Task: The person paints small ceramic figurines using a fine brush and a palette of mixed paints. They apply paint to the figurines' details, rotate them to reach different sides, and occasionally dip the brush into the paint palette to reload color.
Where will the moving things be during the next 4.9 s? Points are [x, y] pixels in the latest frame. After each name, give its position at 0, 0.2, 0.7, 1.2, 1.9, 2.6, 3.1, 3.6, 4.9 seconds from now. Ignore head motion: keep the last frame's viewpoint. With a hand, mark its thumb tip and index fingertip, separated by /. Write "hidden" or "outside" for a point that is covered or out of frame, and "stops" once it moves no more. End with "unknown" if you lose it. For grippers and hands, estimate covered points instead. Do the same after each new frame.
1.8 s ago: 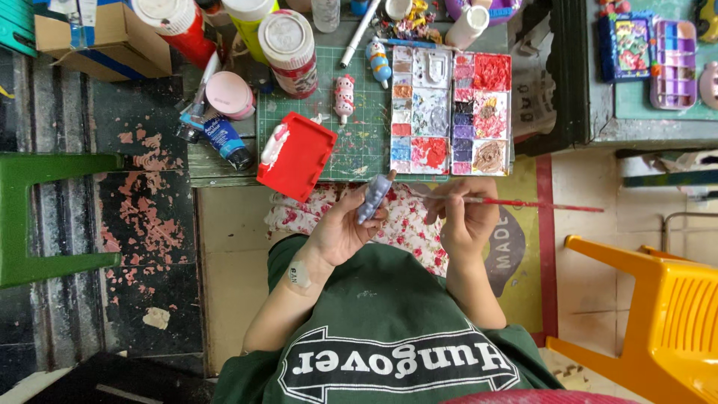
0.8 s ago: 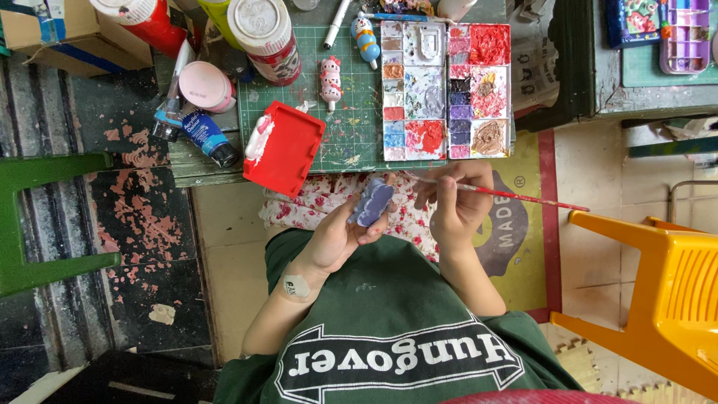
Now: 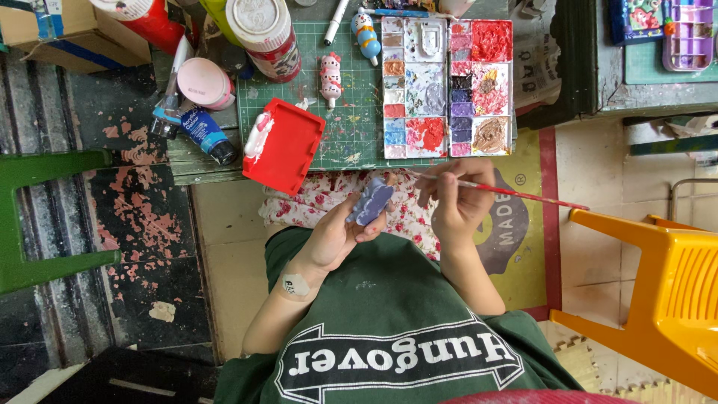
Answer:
purple and white figurine: [374, 202] [373, 200] [374, 201] [374, 203] [372, 204] [375, 205] [375, 204] [365, 192] [351, 130]
fine red paintbrush: [496, 190] [489, 200] [490, 195] [492, 198] [505, 194] [492, 210] [503, 203] [509, 194] [506, 134]
left hand: [355, 191]/[388, 210] [353, 192]/[385, 209] [354, 195]/[387, 207] [353, 194]/[386, 211] [353, 193]/[386, 209] [357, 202]/[382, 196] [358, 202]/[380, 196] [360, 201]/[363, 182] [348, 111]/[355, 95]
right hand: [449, 172]/[456, 174] [439, 185]/[447, 183] [441, 179]/[448, 178] [443, 182]/[450, 180] [463, 178]/[467, 175] [438, 190]/[450, 187] [455, 182]/[463, 181] [473, 172]/[471, 172] [481, 119]/[475, 122]

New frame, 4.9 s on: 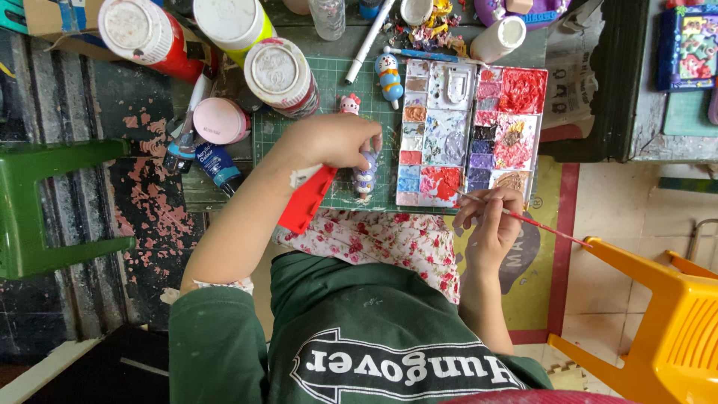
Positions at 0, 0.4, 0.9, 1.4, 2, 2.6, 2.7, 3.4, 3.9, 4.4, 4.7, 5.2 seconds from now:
pink and white figurine: [350, 109] [350, 109] hidden hidden hidden [300, 186] [304, 200] [301, 234] [298, 233] [296, 234] [305, 231] [307, 229]
fine red paintbrush: [523, 219] [525, 211] [520, 204] [527, 206] [570, 209] [579, 230] [581, 235] [573, 247] [575, 238] [578, 247] [574, 243] [584, 240]
left hand: [362, 169]/[371, 150] [369, 144]/[380, 137] [344, 120]/[353, 98] [347, 108]/[354, 100] [354, 115]/[355, 100] [344, 213]/[328, 184] [340, 227]/[320, 203] [329, 281]/[304, 257] [321, 277]/[297, 255] [319, 278]/[295, 258] [327, 273]/[305, 252] [326, 274]/[305, 253]
right hand: [498, 199]/[492, 199] [504, 194]/[497, 194] [500, 188]/[492, 189] [506, 190]/[498, 191] [562, 193]/[560, 197] [551, 206]/[551, 209] [551, 209]/[548, 212] [547, 222]/[542, 225] [544, 216]/[541, 221] [553, 223]/[547, 223] [546, 220]/[542, 221] [559, 217]/[558, 219]

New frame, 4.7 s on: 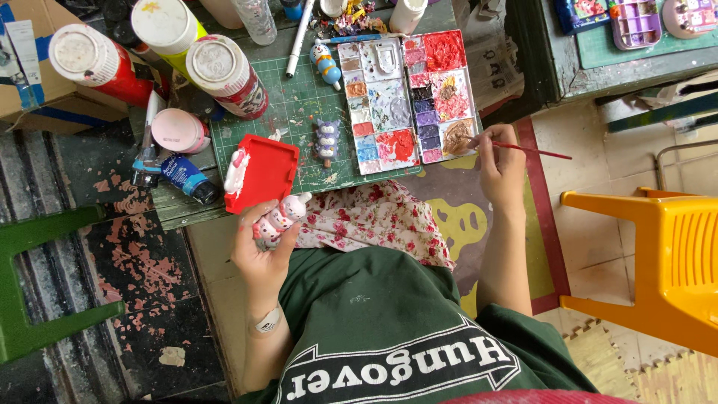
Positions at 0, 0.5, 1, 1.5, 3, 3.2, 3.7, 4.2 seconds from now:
pink and white figurine: [280, 219] [280, 216] [282, 216] [289, 215] [309, 235] stops
fine red paintbrush: [515, 147] [522, 142] [518, 152] [519, 159] [431, 237] [434, 237] [426, 244] [420, 251]
left hand: [297, 221]/[270, 203] [296, 221]/[271, 203] [295, 222]/[271, 204] [302, 221]/[278, 203] [322, 238]/[304, 222] stops
right hand: [486, 135]/[483, 138] [495, 129]/[496, 132] [499, 135]/[497, 136] [497, 147]/[505, 145] [390, 224]/[386, 221] [389, 222]/[387, 220] [382, 225]/[381, 223] [378, 234]/[377, 232]

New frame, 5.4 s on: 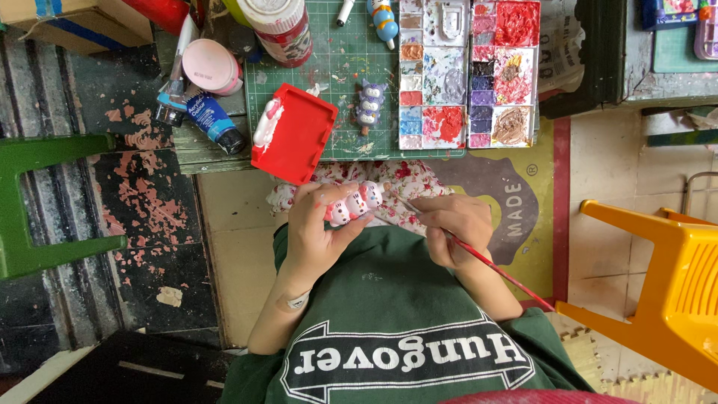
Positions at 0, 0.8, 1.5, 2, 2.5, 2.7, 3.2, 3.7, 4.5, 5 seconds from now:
pink and white figurine: [355, 203] [359, 202] [354, 197] [319, 161] [322, 147] [320, 145] [319, 150] [364, 181] [379, 186] [377, 185]
fine red paintbrush: [471, 250] [491, 240] [503, 180] [477, 14] [480, 2] [472, 5] [493, 18] [596, 144] [601, 148] [599, 140]
left hand: [369, 214]/[348, 190] [371, 205]/[372, 194] [365, 203]/[355, 186] [334, 170]/[311, 147] [336, 155]/[315, 131] [335, 155]/[313, 129] [334, 158]/[312, 134] [377, 190]/[359, 168] [391, 194]/[376, 171] [388, 194]/[376, 172]
right hand: [429, 216]/[424, 218] [434, 199]/[437, 198] [475, 163]/[469, 164] [442, 17]/[448, 23] [441, 2]/[445, 10] [435, 8]/[439, 14] [463, 13]/[459, 21] [571, 126]/[576, 129] [566, 127]/[574, 129] [566, 122]/[570, 122]

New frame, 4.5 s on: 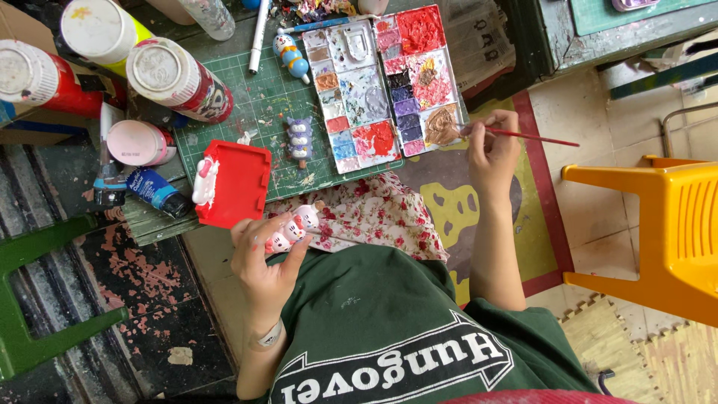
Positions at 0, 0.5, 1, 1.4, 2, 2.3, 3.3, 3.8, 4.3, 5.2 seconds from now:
pink and white figurine: [292, 230] [290, 229] [292, 230] [292, 229] [291, 229] [291, 228] [285, 232] [285, 230] [288, 239] [278, 243]
fine red paintbrush: [515, 135] [510, 128] [506, 132] [508, 129] [513, 129] [512, 125] [504, 133] [504, 137] [451, 228] [401, 245]
left hand: [309, 233]/[283, 218] [307, 233]/[282, 219] [309, 233]/[283, 218] [308, 233]/[284, 218] [309, 233]/[281, 218] [308, 233]/[283, 217] [304, 234]/[277, 219] [303, 233]/[274, 218] [304, 243]/[279, 228] [294, 246]/[270, 233]
right hand: [478, 122]/[486, 122] [476, 118]/[480, 117] [468, 123]/[470, 121] [471, 120]/[468, 120] [483, 119]/[480, 116] [478, 118]/[470, 118] [470, 120]/[470, 122] [473, 124]/[471, 126] [405, 214]/[410, 209] [353, 227]/[353, 227]

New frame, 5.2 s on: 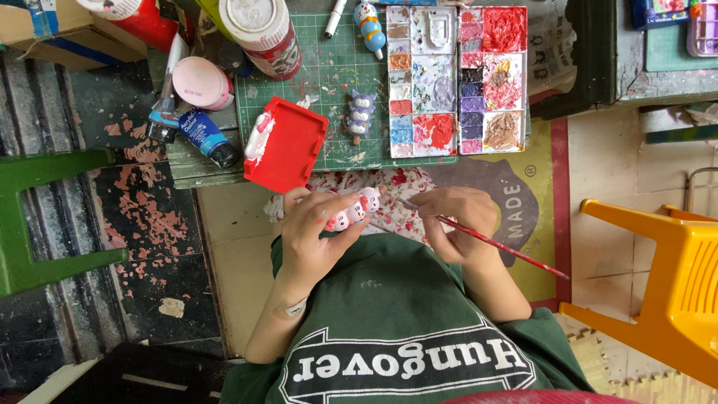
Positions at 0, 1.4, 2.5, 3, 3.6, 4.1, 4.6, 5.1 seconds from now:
pink and white figurine: [353, 210] [352, 212] [352, 212] [350, 212] [346, 215] [340, 215] [346, 207] [356, 210]
fine red paintbrush: [479, 237] [480, 241] [483, 242] [486, 240] [494, 225] [490, 224] [511, 222] [497, 236]
left hand: [365, 216]/[352, 198] [350, 215]/[359, 204] [367, 224]/[347, 197] [367, 227]/[343, 197] [357, 225]/[339, 204] [347, 225]/[335, 205] [355, 221]/[342, 194] [367, 223]/[356, 200]
right hand: [427, 210]/[432, 209] [425, 211]/[426, 211] [425, 216]/[425, 215] [431, 215]/[430, 213] [441, 219]/[438, 214] [442, 214]/[435, 208] [463, 218]/[463, 206] [443, 220]/[442, 210]

